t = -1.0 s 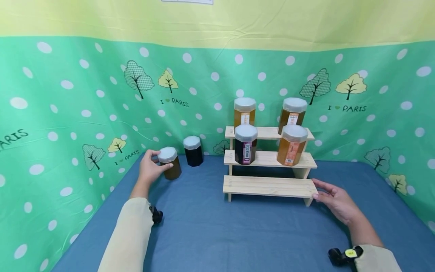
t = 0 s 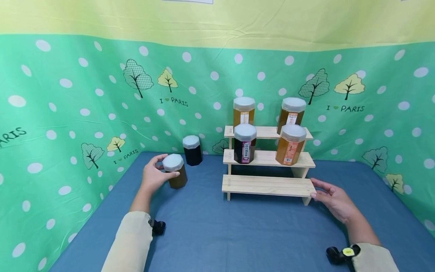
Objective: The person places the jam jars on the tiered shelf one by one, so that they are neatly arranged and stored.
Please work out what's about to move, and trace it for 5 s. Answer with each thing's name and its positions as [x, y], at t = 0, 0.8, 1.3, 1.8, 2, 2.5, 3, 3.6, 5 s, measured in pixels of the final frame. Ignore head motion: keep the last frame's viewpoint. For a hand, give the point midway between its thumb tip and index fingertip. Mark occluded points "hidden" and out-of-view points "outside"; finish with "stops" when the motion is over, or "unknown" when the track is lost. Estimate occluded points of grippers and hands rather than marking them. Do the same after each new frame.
amber jam jar with gray lid: [175, 172] [183, 176] [189, 176] [199, 177] [204, 177] [215, 178] [227, 179] [240, 178] [276, 175]
left hand: [170, 164] [176, 168] [183, 167] [193, 168] [198, 169] [211, 169] [224, 169] [237, 167] [279, 166]

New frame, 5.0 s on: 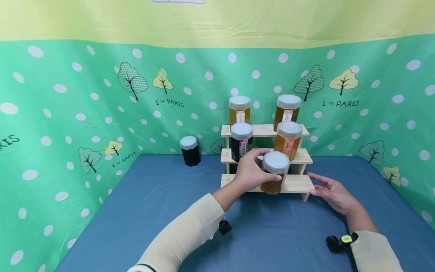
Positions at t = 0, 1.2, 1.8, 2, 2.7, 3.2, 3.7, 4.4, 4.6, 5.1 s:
amber jam jar with gray lid: [274, 173] [290, 170] stops
left hand: [275, 163] [290, 163] [284, 164] [278, 164] [264, 172] [242, 170] [218, 162] [194, 155] [189, 152] [185, 148]

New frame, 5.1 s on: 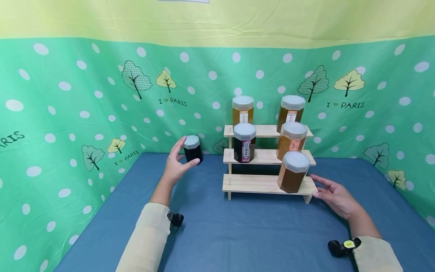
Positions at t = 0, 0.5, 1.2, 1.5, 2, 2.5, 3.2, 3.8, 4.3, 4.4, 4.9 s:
dark jam jar with gray lid: [193, 150] [193, 150] [193, 150] [193, 150] [193, 150] [194, 153] [194, 158] [196, 163] [196, 166] stops
left hand: [188, 148] [188, 146] [187, 144] [189, 143] [188, 143] [188, 146] [189, 151] [190, 156] [191, 159] stops

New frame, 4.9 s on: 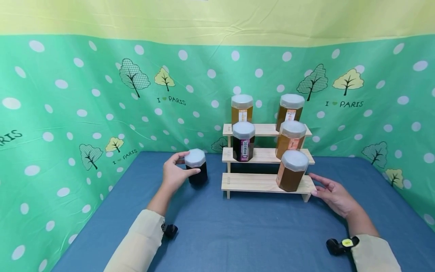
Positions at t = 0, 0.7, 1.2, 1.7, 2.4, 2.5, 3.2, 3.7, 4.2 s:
dark jam jar with gray lid: [196, 167] [201, 170] [207, 171] [217, 172] [236, 175] [238, 175] [244, 171] stops
left hand: [191, 161] [196, 163] [202, 164] [213, 166] [233, 169] [235, 169] [241, 165] [240, 164] [224, 172]

